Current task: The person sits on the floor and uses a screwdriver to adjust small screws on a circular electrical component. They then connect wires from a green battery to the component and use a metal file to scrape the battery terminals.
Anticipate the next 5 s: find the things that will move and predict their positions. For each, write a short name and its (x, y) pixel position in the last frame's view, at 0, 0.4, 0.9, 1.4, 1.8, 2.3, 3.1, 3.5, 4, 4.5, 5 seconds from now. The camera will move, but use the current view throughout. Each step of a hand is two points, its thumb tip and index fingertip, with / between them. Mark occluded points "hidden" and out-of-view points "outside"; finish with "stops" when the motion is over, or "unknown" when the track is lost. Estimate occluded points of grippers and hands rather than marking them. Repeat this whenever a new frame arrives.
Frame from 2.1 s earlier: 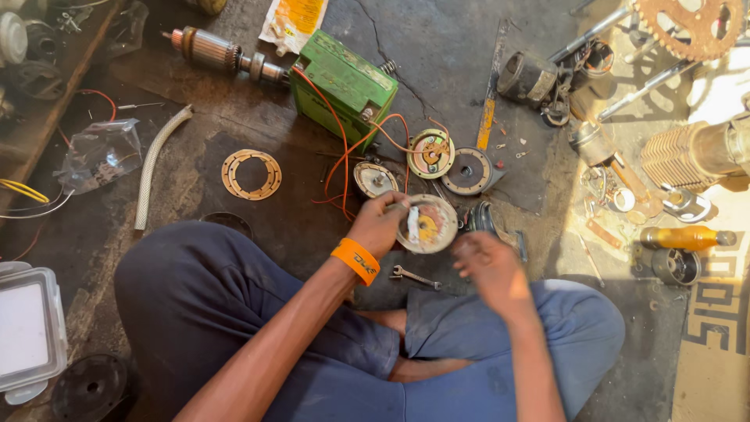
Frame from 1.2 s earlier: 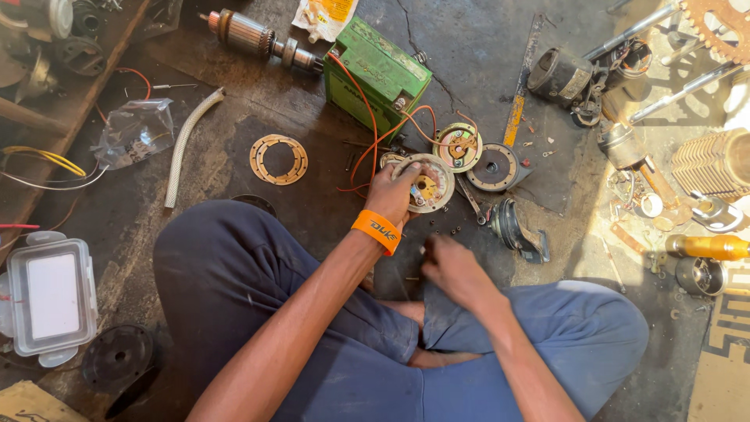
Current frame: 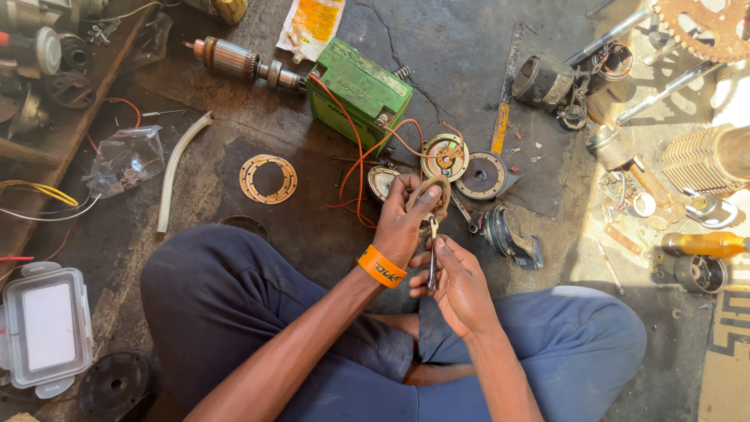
round metal horn housing: (430, 199) (430, 208) (420, 212) (424, 217) (428, 222) (437, 210) (437, 213) (438, 217) (437, 226) (441, 231) (436, 223)
small steel open-end wrench: (432, 252) (426, 254) (422, 248) (426, 245) (430, 255) (427, 263) (434, 264) (439, 257) (437, 254) (440, 270) (440, 260)
left hand: (433, 190)/(422, 187) (430, 202)/(418, 199) (417, 197)/(425, 189) (424, 203)/(428, 197) (434, 206)/(424, 207) (439, 198)/(427, 199) (440, 212)/(423, 204) (439, 215)/(428, 205) (440, 216)/(430, 213) (443, 230)/(426, 225) (441, 223)/(424, 219)
right hand: (443, 241)/(426, 248) (441, 243)/(426, 250) (424, 247)/(412, 266) (427, 251)/(416, 268) (434, 261)/(426, 275) (440, 246)/(421, 258) (445, 242)/(428, 253) (444, 247)/(433, 265) (438, 259)/(432, 263) (430, 265)/(432, 264) (434, 264)/(434, 257)

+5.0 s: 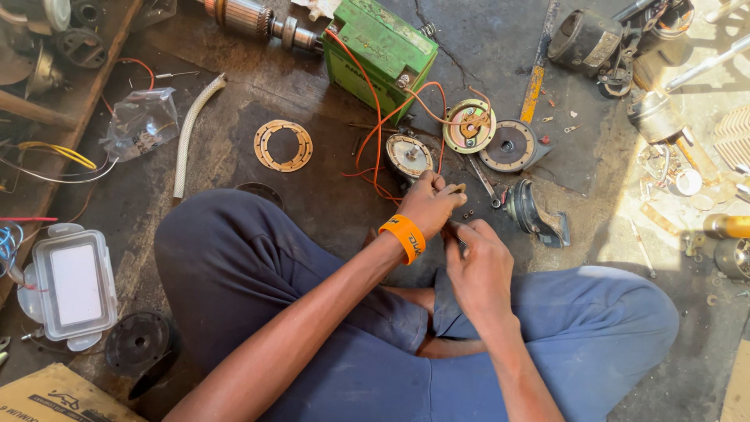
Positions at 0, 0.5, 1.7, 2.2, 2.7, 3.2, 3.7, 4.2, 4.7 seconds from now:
small steel open-end wrench: (458, 234) (460, 226) (466, 232) (466, 248) (474, 227) (469, 220) (480, 218) stops
left hand: (461, 197)/(443, 193) (471, 202)/(447, 193) (473, 175)/(451, 186) (487, 195)/(458, 191) (461, 173)/(446, 180) (467, 177)/(452, 187) stops
right hand: (452, 239)/(451, 232) (461, 228)/(452, 234) (459, 231)/(456, 216) (458, 225)/(454, 235) (465, 229)/(458, 234) (456, 219)/(455, 222) stops

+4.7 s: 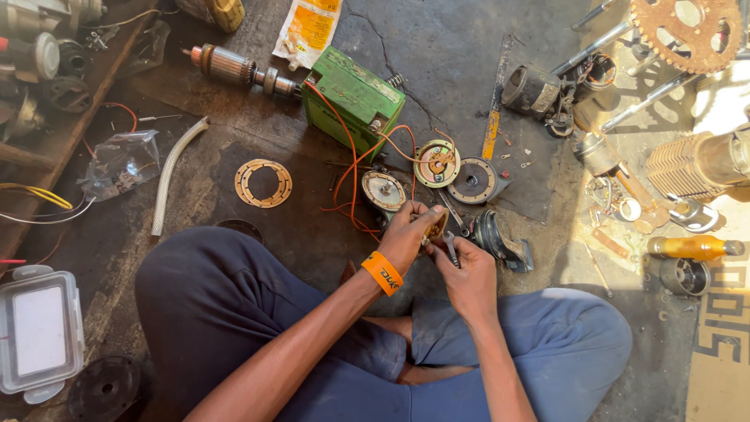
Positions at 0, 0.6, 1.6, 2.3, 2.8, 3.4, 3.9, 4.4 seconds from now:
round metal horn housing: (435, 227) (432, 228) (421, 218) (413, 206) (316, 139) (406, 218) (411, 235) (395, 224)
small steel open-end wrench: (452, 250) (451, 252) (438, 255) (427, 285) stops
green and yellow screwdriver: outside outside outside outside outside outside (431, 40) (448, 95)
left hand: (436, 208)/(428, 218) (433, 206)/(424, 217) (410, 186)/(415, 193) (406, 171)/(411, 179) (296, 100)/(301, 101) (368, 181)/(398, 195) (391, 186)/(420, 211) (385, 174)/(429, 211)
right hand: (433, 250)/(431, 251) (433, 253)/(433, 251) (428, 258)/(433, 247) (461, 232)/(461, 227) (456, 236)/(455, 227) (423, 6)/(435, 4) (435, 84)/(451, 92) (473, 139)/(458, 135)

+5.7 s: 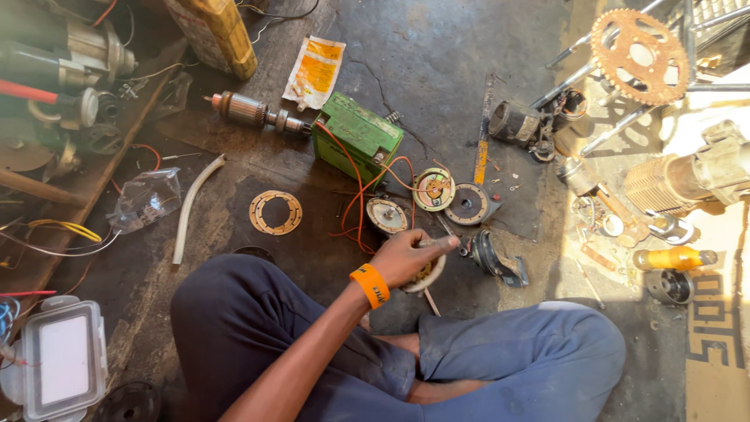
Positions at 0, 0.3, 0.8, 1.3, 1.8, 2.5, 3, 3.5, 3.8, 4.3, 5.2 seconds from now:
round metal horn housing: (425, 268) (434, 266) (456, 264) (434, 263) (440, 261) (444, 271) (443, 274) (452, 294) (454, 315) stops
green and yellow screwdriver: hidden (502, 342) (483, 260) (457, 271) (478, 336) (494, 341) (490, 342) (504, 380) (496, 403) (495, 406) (500, 403)
left hand: (454, 240)/(434, 261) (445, 234)/(442, 252) (454, 267)/(442, 245) (447, 269)/(445, 252) (445, 248)/(448, 244) (454, 262)/(457, 257) (453, 266)/(455, 262) (459, 302)/(453, 289) (459, 325)/(453, 308) (461, 320)/(451, 306) (466, 340)/(454, 310)
right hand: (483, 362)/(472, 366) (485, 344)/(477, 333) (462, 272)/(459, 253) (462, 307)/(467, 284) (492, 378)/(482, 355) (502, 386)/(504, 358) (500, 387)/(500, 360) (536, 418)/(515, 401) outside outside outside/(495, 420)

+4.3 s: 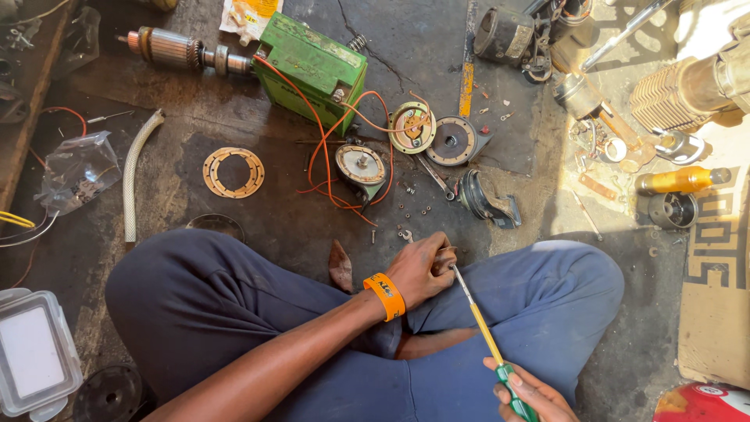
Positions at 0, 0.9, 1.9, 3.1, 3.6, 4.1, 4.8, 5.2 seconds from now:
round metal horn housing: (443, 260) (446, 265) (449, 267) (442, 265) (449, 265) (432, 221) (441, 226) (445, 225)
green and yellow screwdriver: (490, 342) (494, 342) (517, 338) (509, 322) (510, 338) (502, 279) (509, 283) (506, 306)
left hand: (451, 268)/(441, 255) (457, 288)/(444, 259) (455, 281)/(445, 261) (449, 281)/(441, 260) (456, 277)/(447, 257) (442, 231)/(432, 213) (453, 239)/(440, 219) (462, 241)/(451, 213)
right hand: (517, 378)/(491, 364) (521, 382)/(490, 357) (558, 361)/(527, 348) (529, 363)/(528, 325) (548, 367)/(517, 348) (542, 315)/(534, 292) (537, 325)/(531, 288) (535, 338)/(508, 324)

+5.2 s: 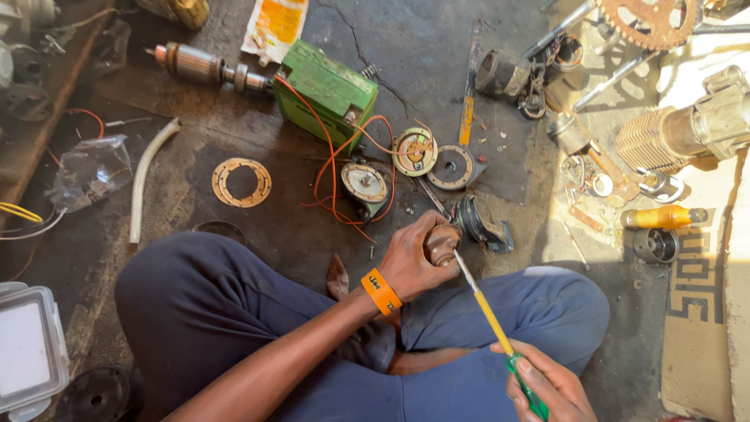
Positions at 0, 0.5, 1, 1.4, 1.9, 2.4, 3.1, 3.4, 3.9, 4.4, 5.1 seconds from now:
round metal horn housing: (442, 245) (442, 245) (444, 246) (446, 249) (441, 263) (440, 272) (430, 244) (440, 247) (439, 253) stops
green and yellow screwdriver: (497, 329) (495, 327) (501, 331) (513, 337) (499, 337) (513, 342) (496, 304) (513, 315) (510, 310) (500, 328) (505, 338)
left hand: (457, 261)/(448, 233) (461, 259)/(447, 231) (459, 259)/(447, 234) (455, 256)/(441, 241) (446, 270)/(437, 253) (448, 280)/(440, 263) (439, 255)/(427, 239) (448, 256)/(437, 240) (445, 261)/(434, 246) stops
right hand: (524, 363)/(498, 347) (523, 363)/(489, 348) (528, 364)/(497, 352) (556, 375)/(515, 356) (525, 378)/(507, 349) (558, 369)/(537, 354) (511, 336)/(512, 302) (555, 338)/(527, 323) (528, 348)/(529, 318) (523, 359)/(499, 338) (552, 361)/(526, 343)

